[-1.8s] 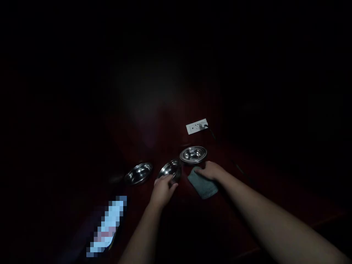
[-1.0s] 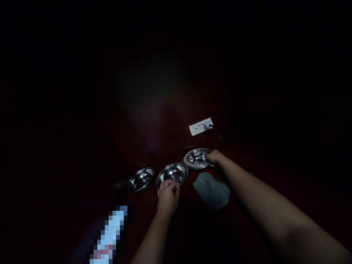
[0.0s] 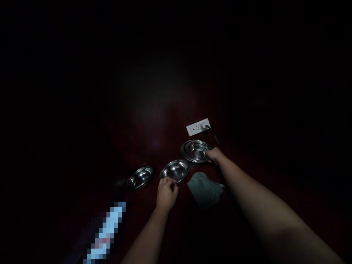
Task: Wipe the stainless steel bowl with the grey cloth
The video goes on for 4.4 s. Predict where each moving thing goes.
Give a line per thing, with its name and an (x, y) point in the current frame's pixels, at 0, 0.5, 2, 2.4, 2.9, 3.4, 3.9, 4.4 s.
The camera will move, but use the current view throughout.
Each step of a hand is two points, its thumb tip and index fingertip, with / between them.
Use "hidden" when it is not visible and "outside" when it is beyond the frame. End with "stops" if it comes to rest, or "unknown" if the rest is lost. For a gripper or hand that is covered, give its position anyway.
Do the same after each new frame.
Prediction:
stainless steel bowl: (140, 177) (140, 177) (140, 177) (139, 176) (141, 177) (140, 179) (160, 186) (176, 192)
stainless steel bowl: (174, 172) (188, 167) (194, 167) hidden hidden hidden hidden hidden
stack of stainless steel bowls: (196, 151) (192, 154) (187, 163) stops
grey cloth: (205, 189) (205, 189) (205, 189) (207, 191) (204, 194) (199, 191) (192, 184) (194, 187)
left hand: (175, 185)/(177, 184) (186, 173)/(180, 166) (190, 176)/(177, 163) (154, 180)/(151, 174) (147, 184)/(146, 181) (138, 178)/(139, 176) (141, 176)/(146, 180) (154, 180)/(159, 183)
right hand: (201, 152)/(204, 153) (201, 154)/(204, 152) (192, 156)/(200, 155) (200, 187)/(212, 186) (200, 190)/(199, 185) (195, 186)/(193, 179) (189, 168)/(187, 166) (190, 167)/(188, 168)

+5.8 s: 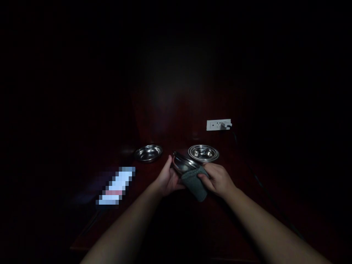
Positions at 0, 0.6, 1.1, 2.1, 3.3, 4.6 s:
stainless steel bowl: (186, 165) (188, 165) (190, 167) (186, 157) (192, 156) (195, 164)
grey cloth: (195, 183) (201, 194) (200, 184) (186, 179) (193, 174) (189, 182)
left hand: (172, 156)/(191, 165) (181, 172)/(182, 161) (185, 173)/(182, 161) (181, 164)/(177, 156) (187, 166)/(187, 162) (185, 170)/(186, 170)
right hand: (198, 175)/(203, 179) (195, 174)/(199, 173) (197, 170)/(199, 165) (188, 192)/(179, 172) (199, 184)/(187, 177) (196, 193)/(181, 178)

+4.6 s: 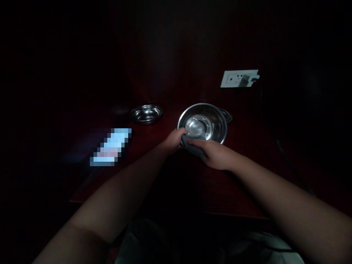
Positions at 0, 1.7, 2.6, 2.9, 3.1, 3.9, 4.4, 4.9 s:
grey cloth: (192, 145) (197, 144) (199, 142) (199, 143) (197, 142) (195, 145) stops
left hand: (188, 133)/(189, 133) (192, 136)/(192, 135) (197, 136)/(197, 128) (194, 132)/(195, 128) (194, 131)/(194, 127) (192, 128)/(191, 122) (190, 127)/(192, 127) (186, 127)/(189, 128)
right hand: (199, 156)/(184, 141) (198, 150)/(194, 149) (197, 143)/(194, 144) (197, 145)/(194, 147) (201, 146)/(197, 146) (198, 153)/(186, 142) (204, 151)/(192, 149) (202, 153)/(186, 144)

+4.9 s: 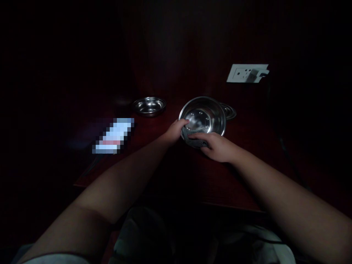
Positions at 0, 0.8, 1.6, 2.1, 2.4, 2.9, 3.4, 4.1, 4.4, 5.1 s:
stainless steel bowl: (202, 121) (202, 121) (210, 131) (209, 130) (208, 130) (209, 126) (212, 125) (209, 110) (208, 113) (200, 109)
grey cloth: (195, 139) (201, 134) (204, 126) (198, 136) (205, 142) (199, 138) (203, 129) (199, 132) (197, 138) (200, 131)
left hand: (189, 121)/(192, 122) (190, 123)/(193, 121) (195, 125)/(200, 127) (193, 122)/(199, 126) (193, 122)/(199, 125) (192, 117)/(201, 123) (198, 124)/(204, 126) (189, 114)/(202, 124) (190, 116)/(201, 128) (188, 115)/(197, 115)
right hand: (203, 147)/(188, 137) (209, 141)/(197, 136) (208, 142)/(194, 124) (204, 146)/(187, 139) (205, 142)/(194, 144) (203, 144)/(189, 139) (206, 141)/(192, 125) (201, 139)/(190, 127) (198, 144)/(187, 126) (206, 146)/(190, 129)

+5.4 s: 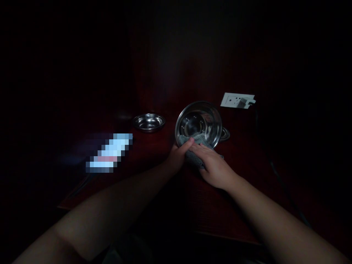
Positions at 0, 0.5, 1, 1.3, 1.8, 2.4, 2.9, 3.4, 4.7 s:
stainless steel bowl: (199, 127) (200, 132) (200, 131) (198, 132) (198, 133) (201, 133) (205, 136) (200, 133) (199, 133)
grey cloth: (194, 149) (192, 155) (200, 151) (202, 148) (193, 153) (204, 140) (193, 154) (196, 149) (202, 150)
left hand: (193, 139)/(195, 138) (186, 136)/(195, 142) (187, 135)/(192, 135) (186, 134)/(191, 134) (184, 134)/(193, 135) (186, 134)/(196, 135) (190, 138)/(198, 145) (188, 138)/(194, 140) (191, 145)/(191, 139)
right hand: (202, 166)/(185, 147) (196, 170)/(184, 147) (202, 166)/(191, 147) (202, 163)/(193, 145) (199, 166)/(184, 149) (202, 157)/(197, 137) (201, 167)/(185, 146) (202, 163)/(190, 148) (201, 164)/(195, 147)

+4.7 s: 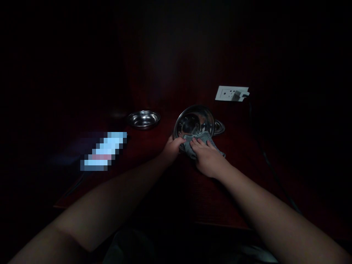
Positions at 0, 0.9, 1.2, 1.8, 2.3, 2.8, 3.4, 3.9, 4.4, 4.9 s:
stainless steel bowl: (194, 128) (194, 126) (197, 127) (201, 130) (196, 129) (193, 126) (192, 124) (192, 126) stops
grey cloth: (197, 144) (187, 145) (186, 147) (197, 132) (198, 138) (185, 150) (193, 142) (186, 149) (188, 143) (195, 139)
left hand: (186, 140)/(186, 134) (184, 136)/(186, 135) (182, 131)/(189, 135) (191, 136)/(191, 123) (187, 134)/(186, 126) (176, 128)/(181, 129) (178, 128)/(182, 127) (178, 128)/(181, 128) (179, 127)/(183, 126) (179, 128)/(184, 127)
right hand: (196, 158)/(190, 142) (195, 161)/(180, 143) (194, 162)/(179, 139) (202, 153)/(192, 125) (200, 151)/(194, 133) (192, 161)/(175, 144) (198, 153)/(187, 139) (197, 162)/(178, 143) (197, 157)/(181, 139) (199, 154)/(191, 136)

